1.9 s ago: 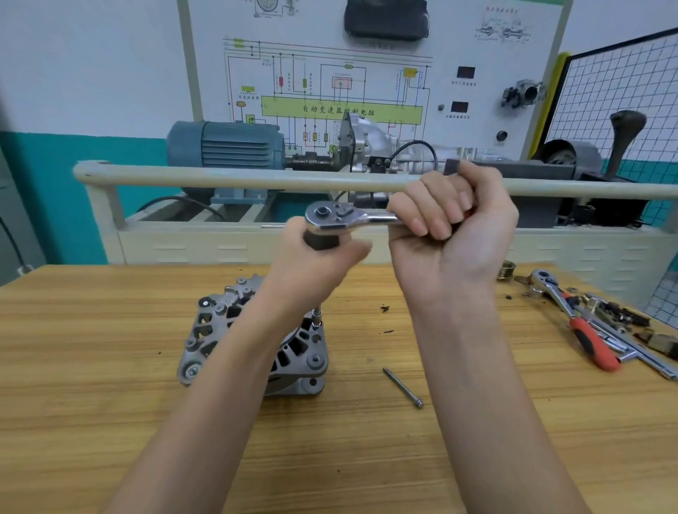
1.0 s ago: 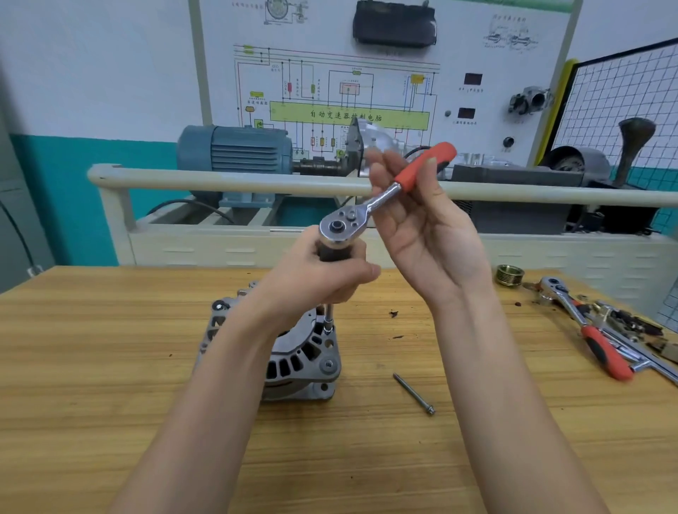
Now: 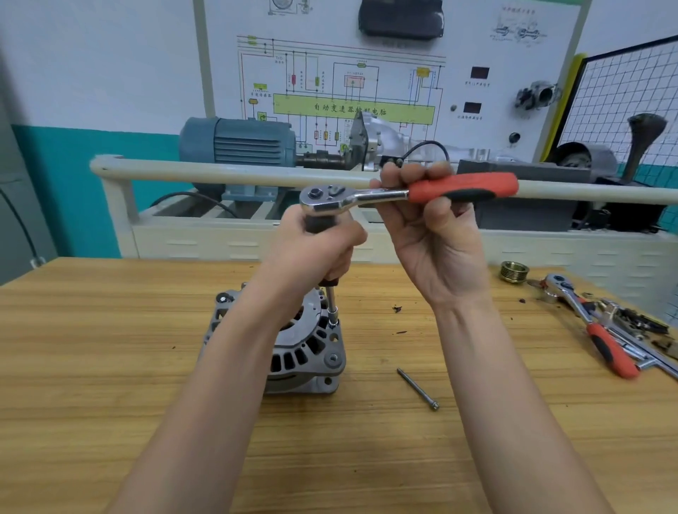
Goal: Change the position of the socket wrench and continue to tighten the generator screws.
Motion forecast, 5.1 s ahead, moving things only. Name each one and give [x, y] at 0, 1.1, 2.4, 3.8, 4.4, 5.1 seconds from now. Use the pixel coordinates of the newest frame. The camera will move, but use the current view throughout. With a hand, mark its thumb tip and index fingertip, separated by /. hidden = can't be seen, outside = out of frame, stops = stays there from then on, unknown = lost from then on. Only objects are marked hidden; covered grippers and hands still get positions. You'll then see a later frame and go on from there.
red-handled ratchet socket wrench with extension: [383, 196] [393, 199] [396, 197] [399, 196] [401, 195] [393, 193]
left hand: [362, 237]/[337, 250] [398, 256]/[369, 274] [401, 272]/[374, 280] [402, 271]/[377, 279] [402, 268]/[377, 276] [401, 265]/[372, 279]
right hand: [420, 186]/[409, 157] [421, 173]/[398, 163] [421, 176]/[393, 159] [418, 177]/[394, 163] [416, 180]/[391, 168] [423, 178]/[395, 169]

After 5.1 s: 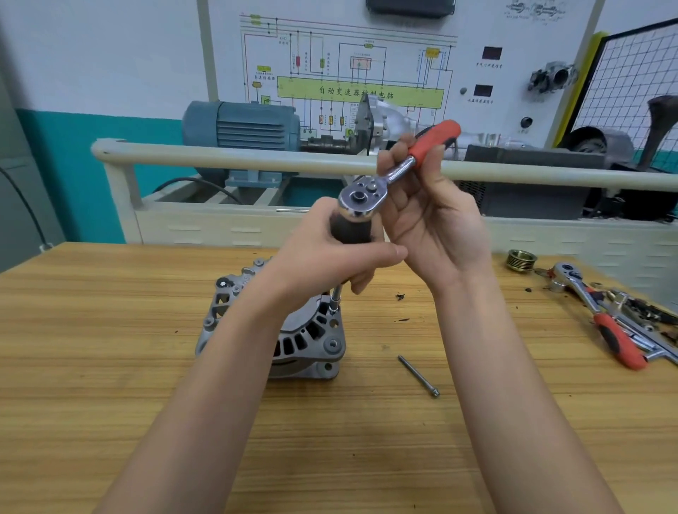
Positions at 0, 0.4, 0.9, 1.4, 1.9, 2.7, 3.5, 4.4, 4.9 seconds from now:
red-handled ratchet socket wrench with extension: [395, 174] [413, 185] [416, 181] [398, 173] [414, 175] [404, 176] [407, 179] [409, 190] [409, 188]
left hand: [402, 249]/[371, 263] [383, 232]/[363, 245] [399, 230]/[366, 249] [397, 249]/[373, 259] [406, 259]/[380, 263] [412, 247]/[375, 263] [395, 225]/[365, 245] [386, 221]/[358, 246] [384, 215]/[364, 234]
right hand: [427, 158]/[397, 148] [430, 175]/[410, 152] [430, 167]/[406, 149] [425, 158]/[394, 139] [433, 158]/[401, 145] [411, 157]/[387, 137] [423, 168]/[413, 147] [441, 183]/[425, 155] [442, 178]/[421, 153]

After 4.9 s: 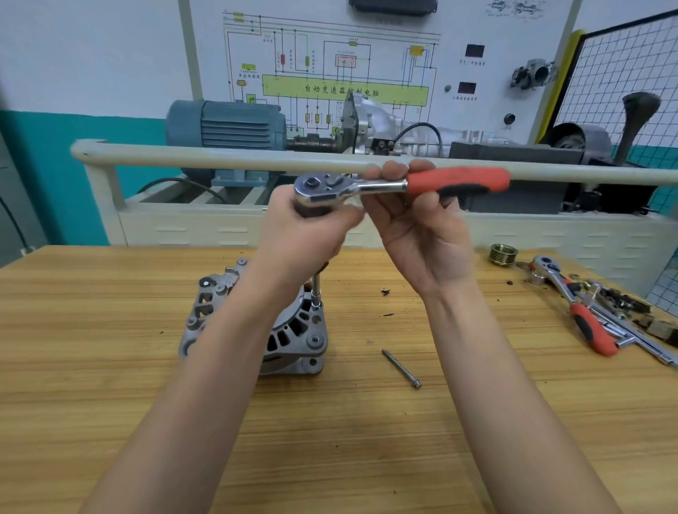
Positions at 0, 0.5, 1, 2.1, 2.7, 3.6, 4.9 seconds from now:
red-handled ratchet socket wrench with extension: [379, 187] [382, 186] [389, 181] [391, 196] [408, 193] [384, 196] [409, 205]
left hand: [358, 213]/[337, 232] [382, 251]/[345, 271] [386, 248]/[358, 263] [356, 223]/[341, 229] [384, 259]/[353, 263] [357, 222]/[325, 228] [422, 285]/[380, 285]
right hand: [408, 176]/[389, 153] [401, 160]/[374, 146] [404, 170]/[379, 156] [408, 194]/[389, 160] [404, 178]/[384, 161] [404, 190]/[389, 162] [420, 160]/[385, 145]

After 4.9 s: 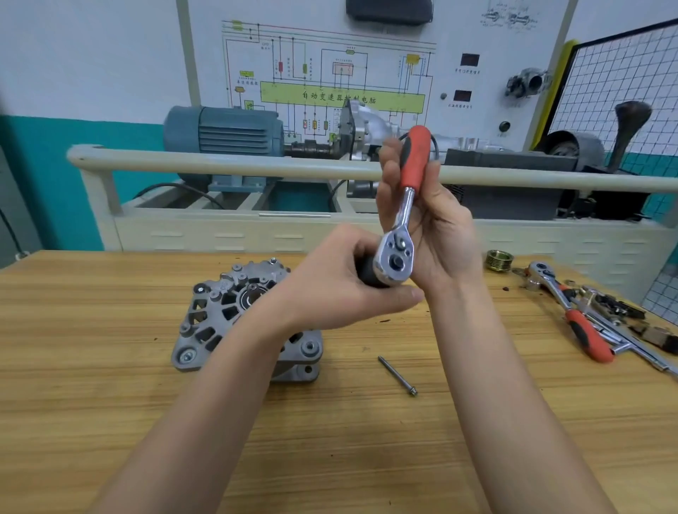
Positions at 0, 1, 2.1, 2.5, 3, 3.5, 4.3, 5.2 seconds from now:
red-handled ratchet socket wrench with extension: [404, 212] [373, 192] [374, 191] [374, 189] [368, 182] [374, 187] [365, 187] [371, 190]
left hand: [417, 293]/[374, 292] [373, 253]/[339, 265] [379, 261]/[342, 274] [357, 225]/[333, 243] [344, 211]/[323, 233] [369, 236]/[334, 256] [354, 219]/[325, 247] [379, 262]/[340, 276]
right hand: [414, 168]/[380, 153] [412, 173]/[390, 153] [411, 168]/[382, 150] [405, 179]/[410, 157] [416, 177]/[407, 158] [421, 167]/[401, 153] [421, 182]/[399, 155] [412, 166]/[378, 154]

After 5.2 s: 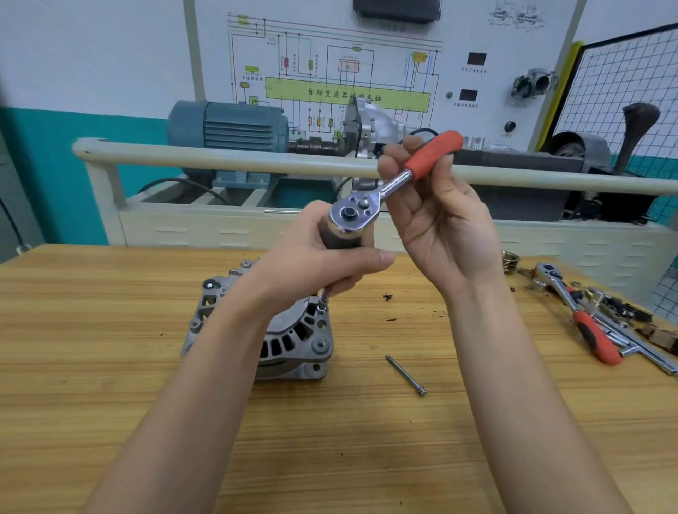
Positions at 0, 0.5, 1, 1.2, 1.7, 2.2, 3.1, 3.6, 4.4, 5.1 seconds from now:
left hand: [398, 260]/[359, 274] [392, 253]/[355, 265] [361, 218]/[342, 231] [392, 257]/[358, 264] [388, 245]/[362, 257] [367, 211]/[351, 227] [404, 259]/[365, 272] [392, 245]/[363, 262] [385, 231]/[359, 251] [366, 221]/[352, 235]
right hand: [433, 163]/[399, 150] [441, 163]/[406, 148] [447, 178]/[415, 152] [433, 166]/[397, 152] [454, 168]/[421, 151] [458, 181]/[436, 156] [431, 161]/[398, 153] [442, 157]/[401, 147] [430, 157]/[395, 151] [437, 173]/[412, 146]

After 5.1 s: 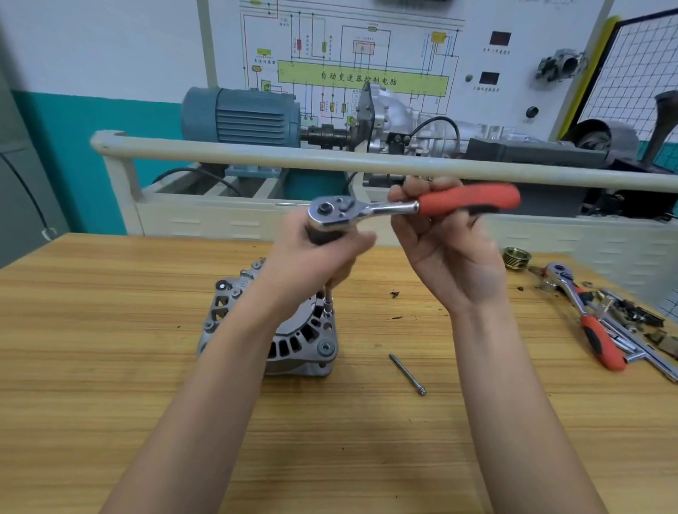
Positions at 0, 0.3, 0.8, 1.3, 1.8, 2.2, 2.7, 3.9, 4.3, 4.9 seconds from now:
red-handled ratchet socket wrench with extension: [393, 208] [392, 204] [395, 215] [391, 215] [401, 210] [405, 219] [401, 210] [399, 213] [392, 211] [396, 215]
left hand: [371, 237]/[356, 255] [385, 263]/[355, 280] [379, 242]/[353, 263] [369, 231]/[351, 249] [381, 244]/[364, 263] [407, 297]/[360, 296] [395, 276]/[361, 285] [399, 275]/[359, 291] [369, 237]/[349, 257] [382, 261]/[351, 280]
right hand: [439, 203]/[416, 173] [432, 185]/[403, 170] [444, 204]/[416, 178] [439, 224]/[418, 190] [448, 206]/[421, 181] [428, 189]/[393, 176] [442, 188]/[408, 175] [441, 192]/[407, 181] [435, 206]/[411, 183] [439, 203]/[412, 182]

